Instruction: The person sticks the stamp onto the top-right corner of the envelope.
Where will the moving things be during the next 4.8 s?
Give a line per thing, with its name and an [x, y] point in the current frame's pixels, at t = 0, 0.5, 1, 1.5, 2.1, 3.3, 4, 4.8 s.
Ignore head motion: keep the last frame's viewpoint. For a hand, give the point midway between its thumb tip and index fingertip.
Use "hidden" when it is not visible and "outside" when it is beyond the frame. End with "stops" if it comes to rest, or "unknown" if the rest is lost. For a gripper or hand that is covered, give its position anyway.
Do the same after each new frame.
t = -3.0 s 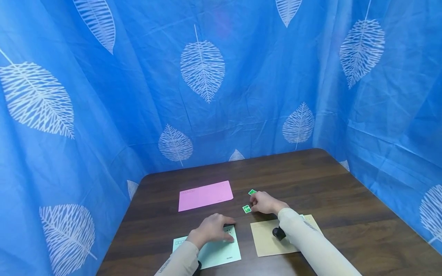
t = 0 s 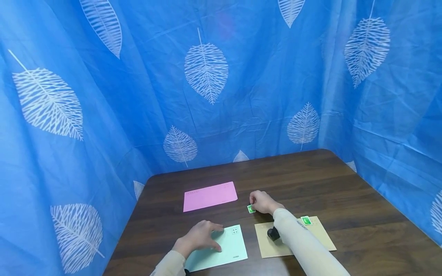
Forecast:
green postage stamp: [251, 209] [251, 208] [250, 207] [248, 209] [246, 211] [241, 215] [240, 219] [237, 221]
right hand: [254, 208] [254, 206] [253, 207] [251, 208] [249, 210] [244, 215] [243, 218] [241, 220]

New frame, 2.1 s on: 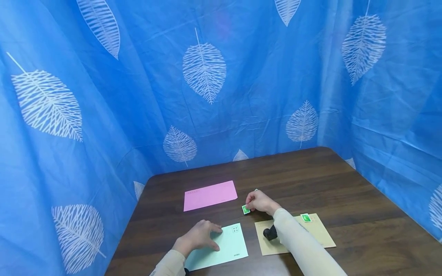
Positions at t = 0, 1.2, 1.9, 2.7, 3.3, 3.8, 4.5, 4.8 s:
green postage stamp: [246, 209] [241, 214] [239, 217] [237, 219] [236, 222] stops
right hand: [249, 208] [244, 213] [243, 216] [241, 219] [239, 221] stops

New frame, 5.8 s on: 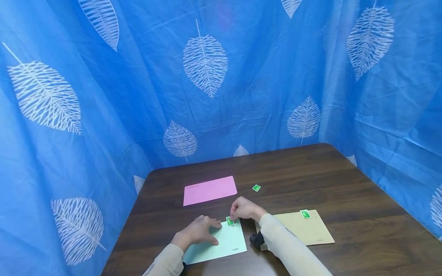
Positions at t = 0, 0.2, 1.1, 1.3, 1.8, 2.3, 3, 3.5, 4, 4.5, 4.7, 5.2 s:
right hand: [233, 219] [232, 221] [231, 222] [231, 222] [230, 223] [231, 223] [231, 223] [231, 223] [232, 225] [232, 236] stops

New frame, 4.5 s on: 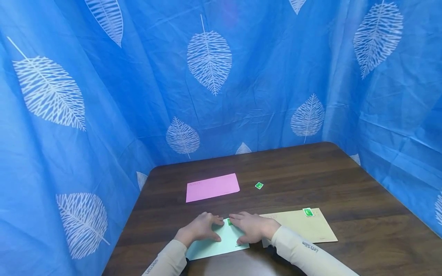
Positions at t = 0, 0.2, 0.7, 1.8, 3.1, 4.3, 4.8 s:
left hand: [225, 234] [225, 234] [225, 234] [225, 235] [225, 235] [221, 217] [216, 208]
right hand: [234, 234] [234, 234] [234, 236] [234, 236] [241, 219] [256, 202] [261, 193]

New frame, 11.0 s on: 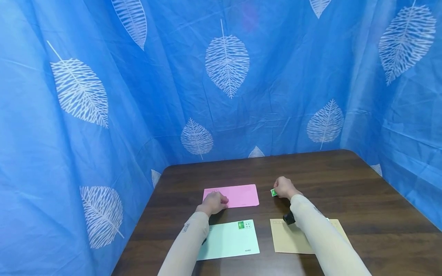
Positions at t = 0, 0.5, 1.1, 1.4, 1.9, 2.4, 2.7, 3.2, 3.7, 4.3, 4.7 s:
green postage stamp: [274, 192] [270, 192] [265, 191] [265, 190] [261, 190] [258, 191] [256, 191] [253, 193] [251, 193] stops
right hand: [278, 190] [274, 191] [269, 190] [267, 189] [265, 189] [262, 189] [259, 190] [256, 191] [255, 192] stops

